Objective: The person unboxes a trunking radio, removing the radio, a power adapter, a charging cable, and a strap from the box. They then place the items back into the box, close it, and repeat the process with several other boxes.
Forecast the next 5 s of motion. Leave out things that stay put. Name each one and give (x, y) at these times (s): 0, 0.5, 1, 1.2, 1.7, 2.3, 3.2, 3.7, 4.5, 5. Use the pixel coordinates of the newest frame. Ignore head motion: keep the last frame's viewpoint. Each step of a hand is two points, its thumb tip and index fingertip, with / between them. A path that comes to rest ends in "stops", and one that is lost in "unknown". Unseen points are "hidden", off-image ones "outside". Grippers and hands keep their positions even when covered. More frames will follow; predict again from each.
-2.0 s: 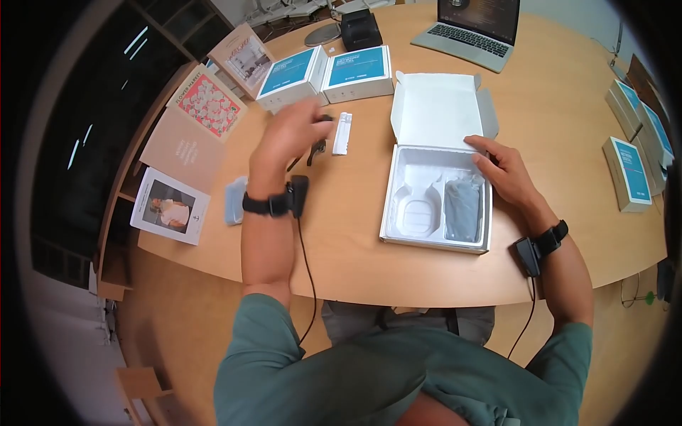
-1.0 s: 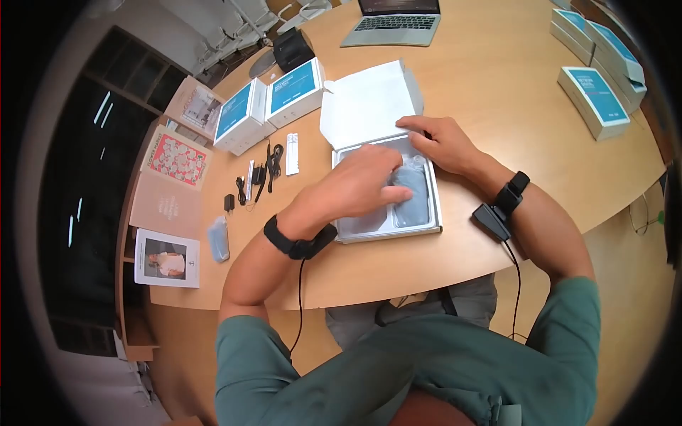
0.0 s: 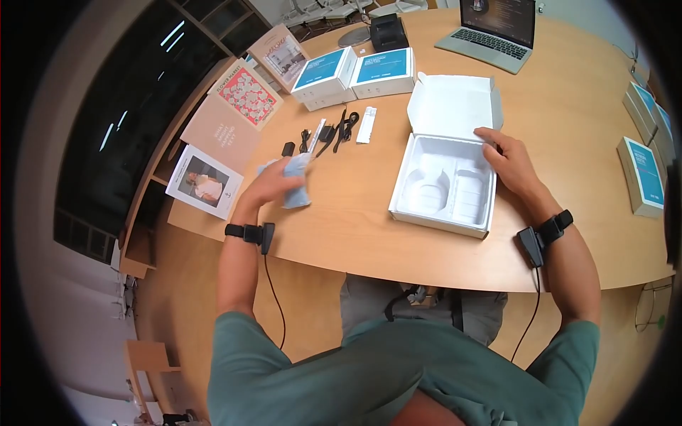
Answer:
white and blue radio box: (444, 184) (444, 184) (446, 184) (446, 181) (449, 173) (449, 176) (452, 185) (446, 140) (449, 150) (446, 123)
left hand: (303, 180)/(305, 164) (295, 184)/(289, 159) (404, 115)/(412, 121) (411, 110)/(421, 113) (418, 129)/(416, 107) (408, 148)/(409, 133) (402, 157)/(406, 139) (407, 110)/(415, 109) (406, 148)/(421, 132) (388, 126)/(399, 88)
right hand: (487, 148)/(478, 134) (486, 148)/(479, 131) (502, 122)/(502, 111) (496, 129)/(494, 114) (493, 136)/(485, 111) (488, 160)/(487, 130) (485, 148)/(486, 132) (502, 136)/(498, 107) (465, 169)/(466, 123) (471, 159)/(480, 115)

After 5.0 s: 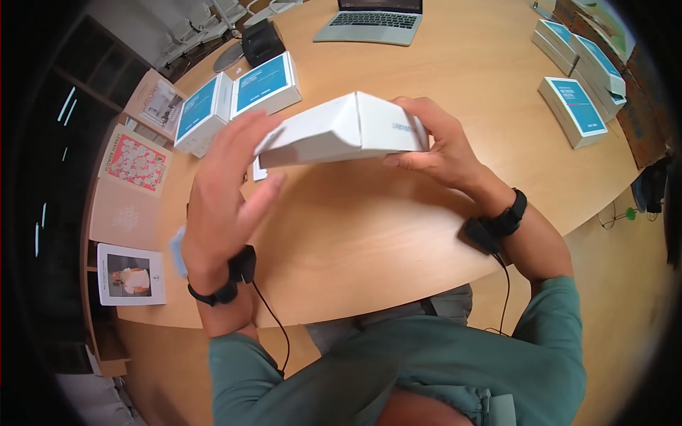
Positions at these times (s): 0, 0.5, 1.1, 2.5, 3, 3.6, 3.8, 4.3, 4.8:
white and blue radio box: (346, 131) (337, 125) (343, 121) (588, 88) (592, 106) (586, 103) stops
white and blue radio box: (265, 85) (265, 85) (265, 85) (265, 85) (265, 85) (265, 85) (265, 85) (260, 87) (299, 89)
left hand: (277, 170)/(276, 118) (241, 139)/(250, 118) (292, 160)/(288, 117) (332, 199)/(333, 169) (337, 199)/(339, 167) (338, 198)/(339, 166) (337, 197)/(336, 164) (287, 120)/(271, 95) (336, 116)/(310, 82)
right hand: (388, 165)/(386, 110) (388, 160)/(388, 105) (403, 139)/(396, 92) (615, 98)/(610, 98) (619, 113)/(613, 116) (625, 117)/(627, 115) (586, 81)/(582, 71) (410, 165)/(404, 159) (416, 144)/(410, 143)

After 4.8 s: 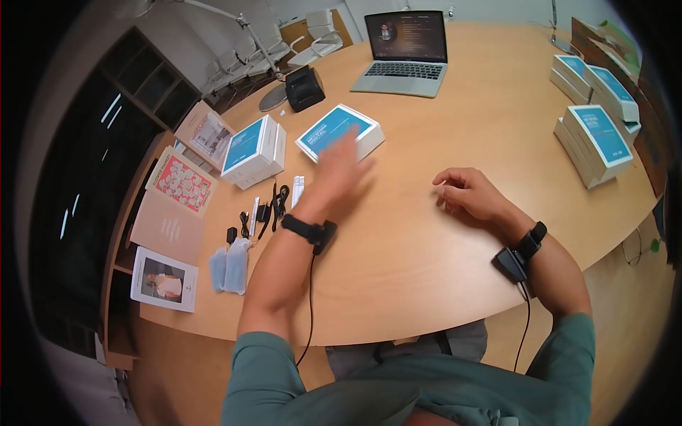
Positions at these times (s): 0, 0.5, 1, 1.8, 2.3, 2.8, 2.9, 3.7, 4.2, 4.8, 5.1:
white and blue radio box: (340, 136) (383, 163) (395, 177) (403, 186) (391, 228) (402, 239) stops
coiled black charging cable: hidden hidden hidden hidden (383, 210) (383, 210) (383, 210) (383, 210) (383, 210) (392, 214) (333, 196)
left hand: (372, 164)/(350, 131) (370, 208)/(376, 174) (379, 220)/(364, 172) (355, 237)/(363, 209) (300, 171)/(285, 155) (342, 199)/(333, 179) (344, 198)/(335, 177) (273, 205)/(265, 202) (351, 215)/(355, 208) (374, 231)/(375, 223) (317, 215)/(317, 208)
right hand: (439, 190)/(434, 189) (448, 168)/(449, 147) (437, 177)/(434, 149) (442, 167)/(439, 157) (435, 205)/(432, 172) (430, 220)/(418, 181) (425, 230)/(413, 189) (425, 226)/(417, 177) stops

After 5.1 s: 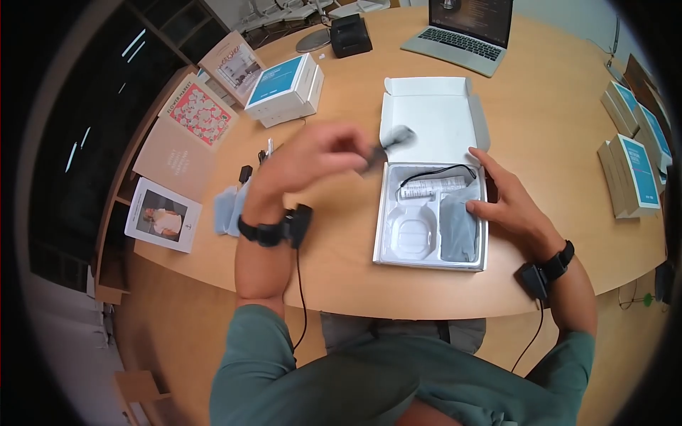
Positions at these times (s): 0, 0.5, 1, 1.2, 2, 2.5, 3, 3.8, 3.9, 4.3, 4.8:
radio in plastic bag: (459, 226) (459, 226) (459, 226) (459, 226) (459, 226) (459, 226) (459, 226) (454, 220) (372, 195) (268, 220) (268, 217)
coiled black charging cable: (386, 147) (336, 142) (305, 141) stops
thin black strap: (435, 171) (435, 171) (449, 161) (403, 111) (291, 163) stops
long white packet: (432, 187) (432, 187) (432, 187) (432, 187) (443, 184) (314, 126) (317, 140) stops
left hand: (358, 166)/(360, 158) (325, 144)/(327, 136) (417, 191)/(432, 171) (376, 159)/(379, 135) (416, 205)/(419, 198) (314, 144)/(311, 140) (438, 233)/(449, 197) (448, 246)/(450, 179) (379, 217)/(373, 161) (274, 215)/(276, 190) (322, 193)/(318, 169)
right hand: (470, 206)/(471, 151) (471, 206)/(470, 153) (470, 206)/(469, 153) (471, 206)/(471, 152) (471, 206)/(472, 152) (471, 204)/(471, 152) (475, 184)/(469, 158) (475, 179)/(470, 155) (476, 182)/(471, 158) (476, 180)/(470, 157) (477, 181)/(479, 138)

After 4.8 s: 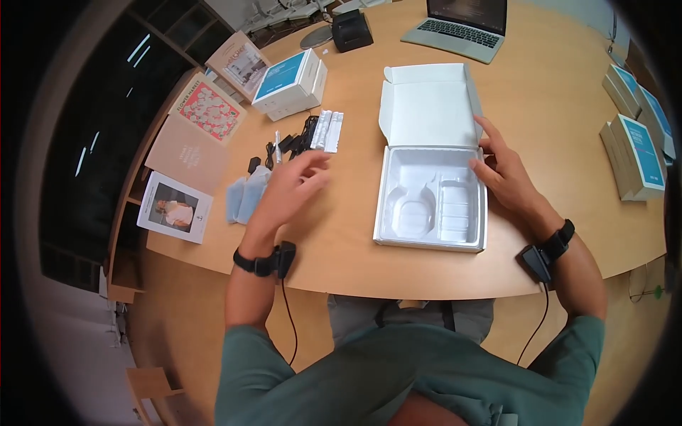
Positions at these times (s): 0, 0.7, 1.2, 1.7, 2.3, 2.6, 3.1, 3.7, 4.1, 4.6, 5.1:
white and blue radio box: (432, 198) (437, 194) (436, 193) (439, 193) (441, 195) (424, 156) (435, 150) (431, 151) (434, 133) (427, 128) (442, 115)
left hand: (323, 176)/(320, 154) (393, 136)/(395, 110) (388, 164)/(392, 143) (380, 164)/(396, 133) (401, 186)/(399, 170) (389, 127)/(398, 122) (398, 157)/(406, 109) (408, 172)/(421, 163) (378, 143)/(393, 97) (339, 111)/(354, 96) (373, 128)/(381, 89)
right hand: (473, 161)/(474, 120) (478, 155)/(480, 114) (484, 170)/(475, 137) (491, 169)/(474, 144) (482, 154)/(481, 154) (494, 153)/(484, 120) (489, 170)/(483, 123) (484, 177)/(473, 132) (480, 170)/(482, 125) (478, 167)/(483, 123) (480, 161)/(487, 116)

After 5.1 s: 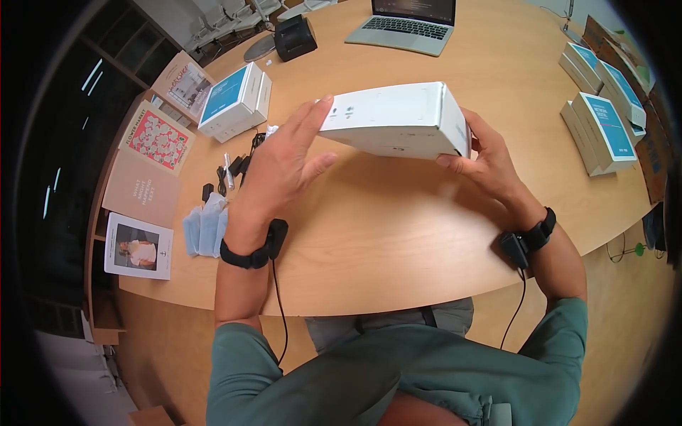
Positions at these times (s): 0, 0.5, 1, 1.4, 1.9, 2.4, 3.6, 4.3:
white and blue radio box: (394, 120) (406, 157) (434, 152) (470, 138) (560, 139) stops
white and blue radio box: (228, 97) (228, 97) (228, 97) (228, 97) (228, 97) (228, 97) (231, 100) (410, 149)
left hand: (322, 143)/(326, 101) (350, 190)/(358, 164) (371, 207)/(379, 174) (360, 203)/(361, 178) (358, 200)/(357, 178) (356, 199)/(355, 179) (204, 117)/(212, 119) (355, 178)/(353, 133)
right hand: (439, 162)/(443, 114) (462, 143)/(444, 114) (457, 146)/(455, 126) (431, 188)/(423, 156) (536, 165)/(532, 144) (443, 183)/(437, 157) (415, 184)/(411, 182) (452, 115)/(453, 102)

